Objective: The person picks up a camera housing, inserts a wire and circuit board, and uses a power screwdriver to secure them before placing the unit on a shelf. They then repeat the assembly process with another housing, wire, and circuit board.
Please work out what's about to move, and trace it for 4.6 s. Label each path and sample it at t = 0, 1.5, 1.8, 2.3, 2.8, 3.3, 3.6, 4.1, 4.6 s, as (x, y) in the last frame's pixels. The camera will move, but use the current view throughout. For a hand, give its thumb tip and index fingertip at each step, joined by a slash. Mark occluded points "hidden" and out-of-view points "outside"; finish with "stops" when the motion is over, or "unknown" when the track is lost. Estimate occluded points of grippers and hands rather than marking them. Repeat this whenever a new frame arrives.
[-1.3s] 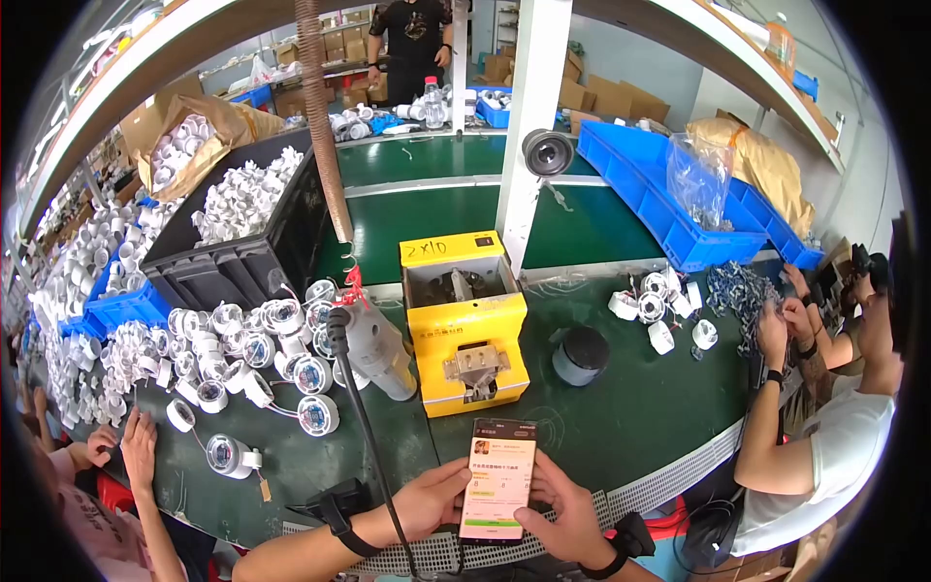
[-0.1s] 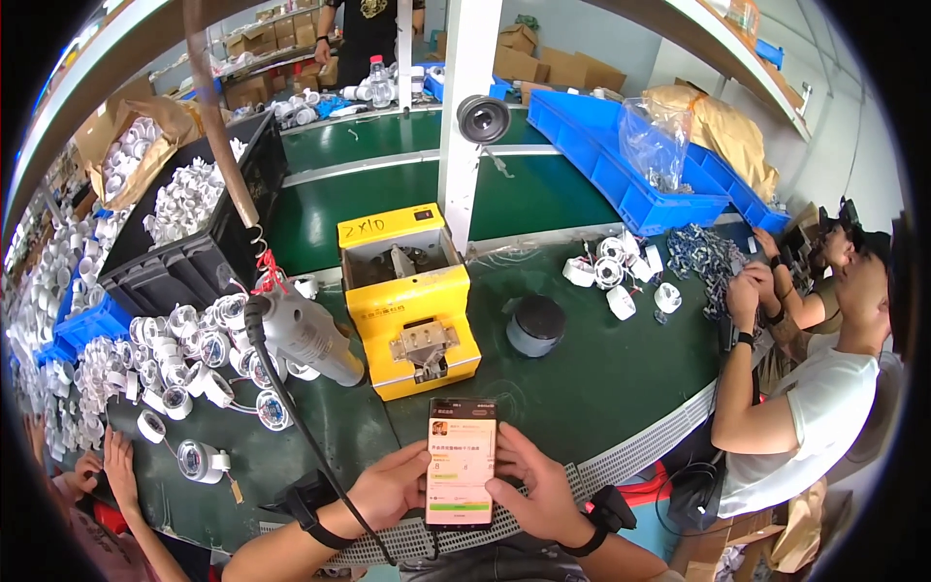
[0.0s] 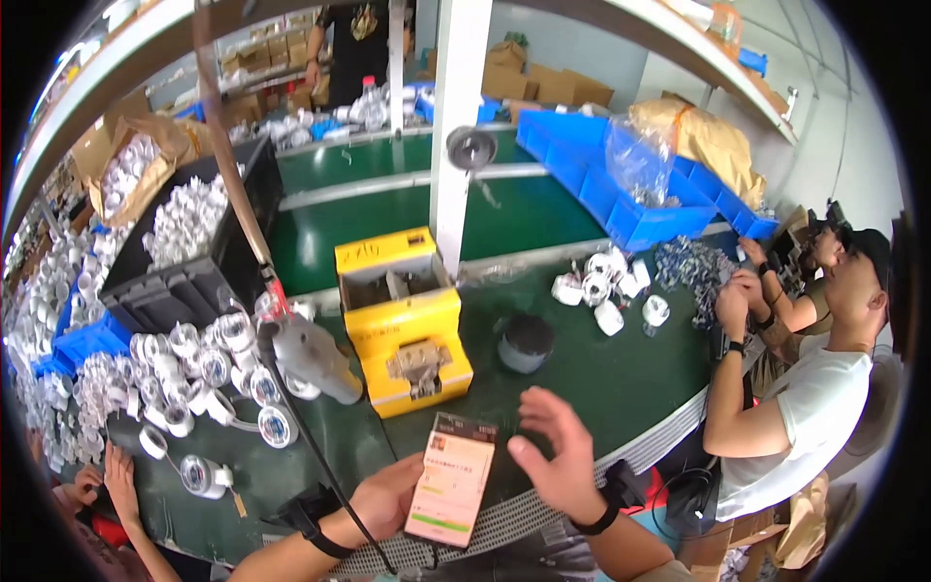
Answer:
smartphone: (451, 480) hidden hidden (458, 467) (510, 480) outside outside outside outside
round gray jar with black lid: (525, 343) outside outside outside outside hidden hidden hidden hidden
left hand: (425, 462)/(448, 455) (409, 471)/(430, 470) (415, 472)/(447, 469) (430, 446)/(475, 430) (412, 463)/(437, 420) (553, 581)/(554, 575) outside outside outside
right hand: (511, 442)/(534, 387) outside outside (606, 430)/(603, 384) (493, 540)/(527, 469) outside outside outside outside

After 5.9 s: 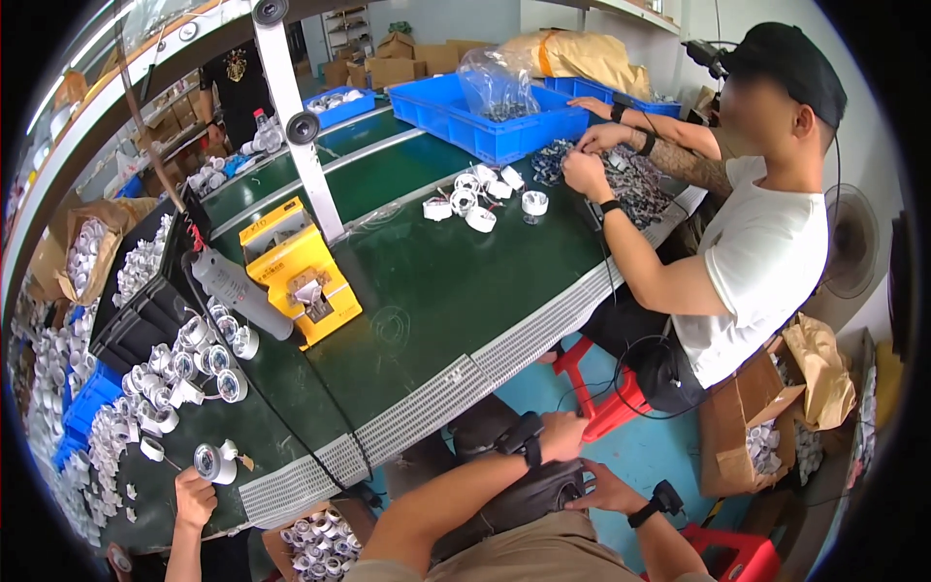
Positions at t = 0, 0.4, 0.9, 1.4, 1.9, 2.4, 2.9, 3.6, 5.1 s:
white camera assembly with bracket: (215, 463) (215, 463) (215, 463) (288, 442) (332, 410) (343, 389) (339, 389) (351, 320) hidden
round white camera housing with wired board: (534, 204) (544, 203) (501, 230) (428, 300) (426, 296) (426, 296) (426, 296) hidden (416, 300)
left hand: (577, 442)/(579, 430) (476, 396)/(471, 350) (260, 462)/(230, 448) (305, 450)/(256, 418) (327, 410)/(311, 382) (360, 402)/(320, 363) (358, 401)/(318, 366) (347, 357)/(326, 315) (390, 380)/(374, 340)
right hand: (569, 504)/(584, 456) (536, 225)/(554, 204) (503, 243)/(497, 219) (440, 318)/(417, 282) (359, 365)/(350, 366) (377, 333)/(369, 343) (373, 340)/(369, 349) (372, 340)/(356, 281) (423, 325)/(408, 283)

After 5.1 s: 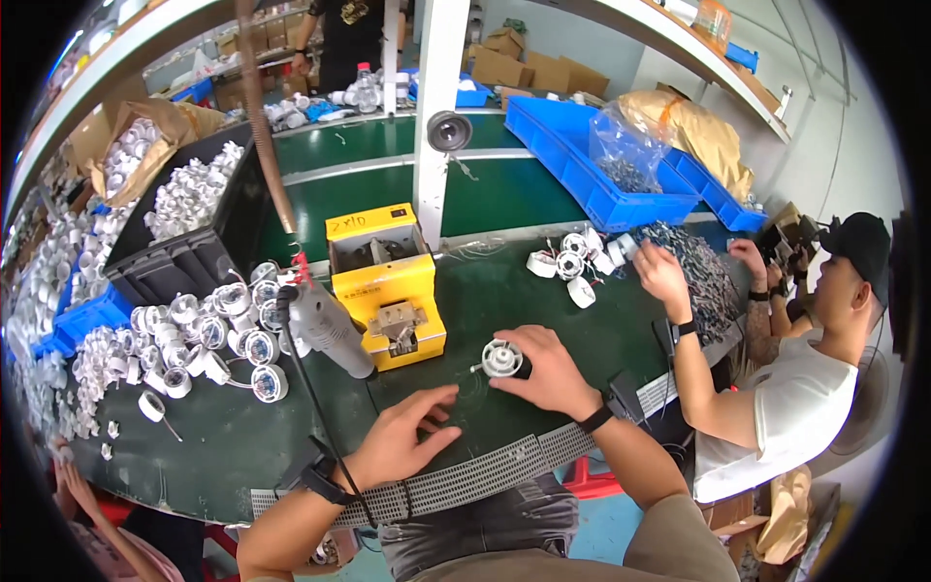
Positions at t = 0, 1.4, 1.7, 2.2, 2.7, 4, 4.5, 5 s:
round white camera housing with wired board: (502, 358) (426, 401) (435, 409) (423, 397) (429, 405) (407, 405) (418, 390) (409, 394)
gray power screwdriver: (327, 329) (327, 329) (327, 329) (327, 329) (327, 329) (442, 258) (427, 255) (428, 299)
left hand: (456, 435)/(451, 390) (400, 392)/(432, 376) (417, 408)/(442, 384) (404, 386)/(425, 370) (418, 399)/(435, 367) (410, 399)/(417, 384) (415, 382)/(423, 371) (410, 386)/(419, 374)
right hand: (498, 383)/(499, 338) (452, 404)/(465, 402) (448, 406)/(460, 403) (459, 403)/(454, 391) (441, 413)/(440, 399) (441, 254)/(451, 219) (424, 261)/(430, 236) (442, 305)/(440, 273)

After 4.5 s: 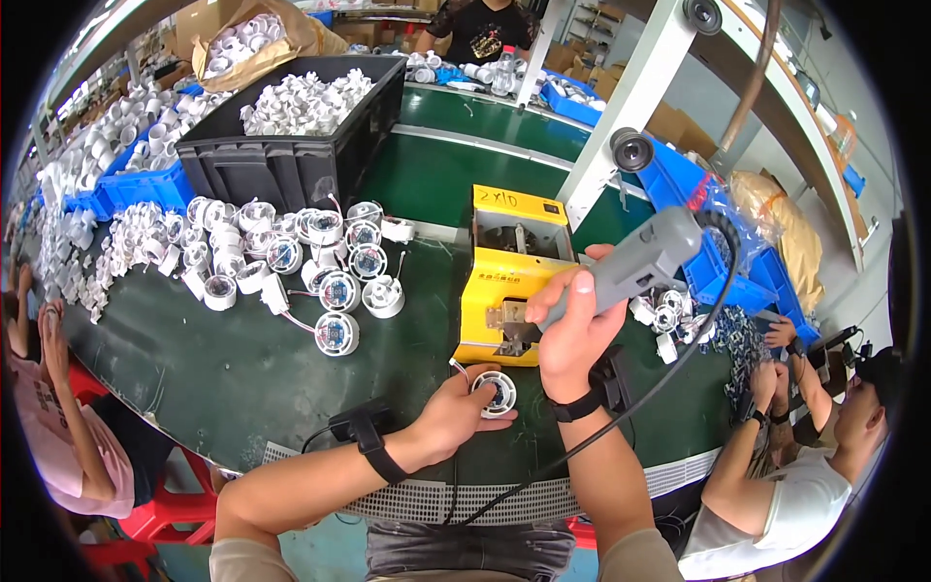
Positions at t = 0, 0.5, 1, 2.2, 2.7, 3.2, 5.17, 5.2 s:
round white camera housing with wired board: (493, 394) (485, 396) (487, 399) (317, 332) stops
round white camera housing with wired board: hidden hidden hidden (609, 324) (541, 412) (512, 416) stops
gray power screwdriver: (623, 271) (630, 319) (606, 333) (423, 279) stops
left hand: (493, 385)/(499, 375) (487, 387)/(496, 377) (488, 389)/(496, 378) (462, 433)/(469, 421) (510, 399)/(530, 380) (502, 415)/(513, 385) (506, 424)/(522, 369) (508, 427)/(520, 365)
right hand: (584, 270)/(589, 247) (598, 325)/(591, 288) (560, 349)/(560, 309) (607, 341)/(621, 330) (539, 426)/(555, 380) (542, 412)/(534, 400) (516, 419)/(529, 393) (516, 415)/(532, 387)

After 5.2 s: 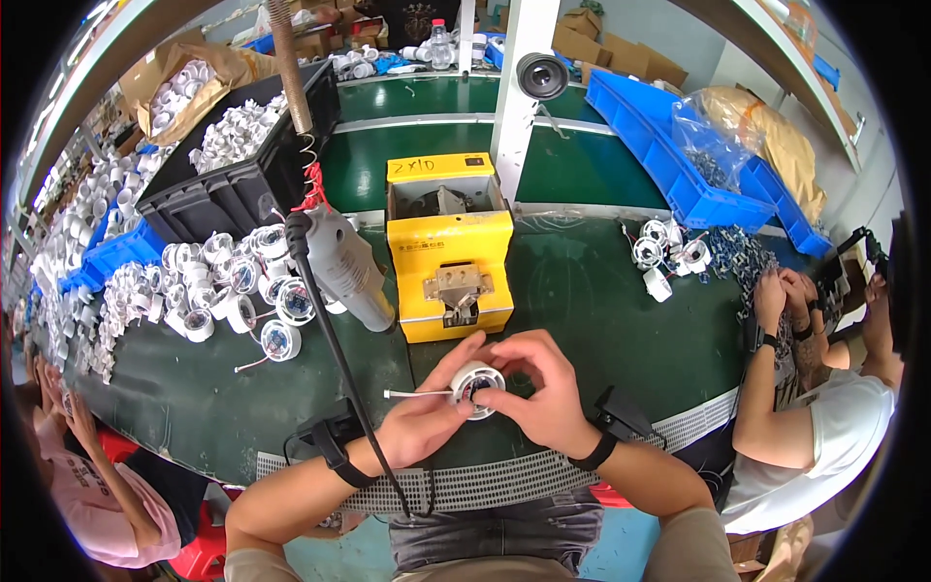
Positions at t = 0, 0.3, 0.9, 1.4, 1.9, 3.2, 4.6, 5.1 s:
round white camera housing with wired board: (477, 390) (471, 387) (460, 376) (460, 374) (455, 373) (456, 375) (309, 349) (309, 349)
round white camera housing with wired board: hidden hidden hidden hidden hidden hidden (523, 371) (453, 385)
gray power screwdriver: (346, 266) (346, 266) (555, 219) (551, 209) (546, 220) (515, 289) (351, 260) (351, 260)
left hand: (471, 403)/(479, 334) (480, 394)/(485, 343) (463, 369)/(472, 348) (461, 369)/(469, 350) (458, 367)/(466, 347) (456, 367)/(466, 348) (445, 417)/(451, 398) (441, 389)/(464, 351)
right hand: (488, 388)/(496, 356) (484, 379)/(487, 356) (483, 239)/(520, 178) (501, 212)/(524, 183) (500, 235)/(515, 209) (486, 312)/(500, 270) (535, 369)/(516, 317) (495, 368)/(476, 358)

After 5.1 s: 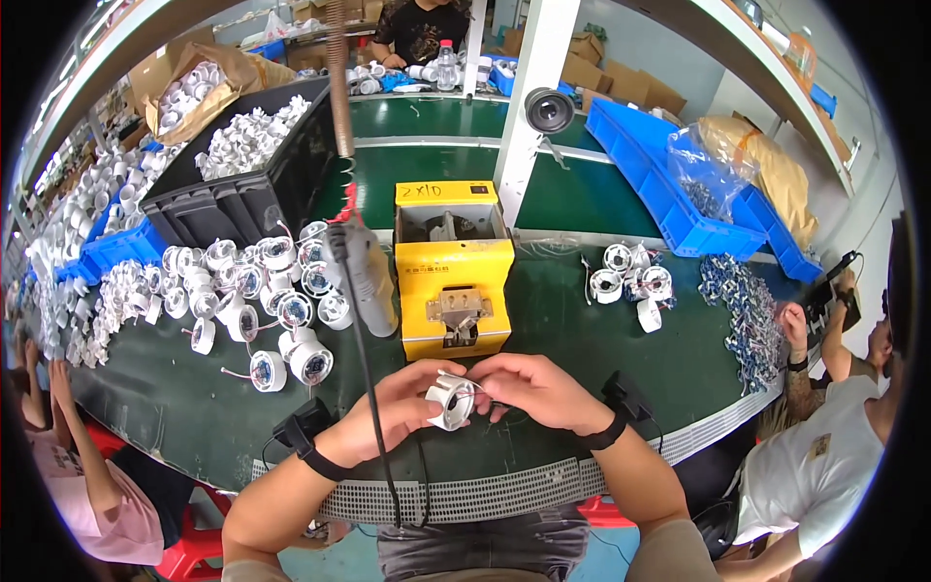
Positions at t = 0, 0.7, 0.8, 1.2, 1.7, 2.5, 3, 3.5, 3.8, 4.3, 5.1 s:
round white camera housing with wired board: (451, 402) (450, 394) (450, 392) (459, 400) (450, 392) (449, 394) (435, 397) (443, 384) (448, 387) stops
gray power screwdriver: (368, 276) (368, 276) (368, 276) (368, 276) (368, 276) (368, 276) (367, 281) (550, 222) (541, 226) (533, 259) (519, 311)
left hand: (441, 406)/(463, 370) (436, 376)/(458, 361) (436, 376)/(459, 357) (446, 389)/(466, 368) (435, 390)/(447, 345) (446, 402)/(443, 350) (441, 383)/(445, 362) (447, 382)/(456, 364) stops
right hand: (492, 387)/(473, 377) (474, 410)/(481, 404) (474, 407)/(479, 403) (475, 400)/(480, 388) (478, 396)/(469, 383) (456, 395)/(459, 365) (360, 317)/(402, 244) (513, 225)/(510, 216) (501, 221)/(502, 221) unknown

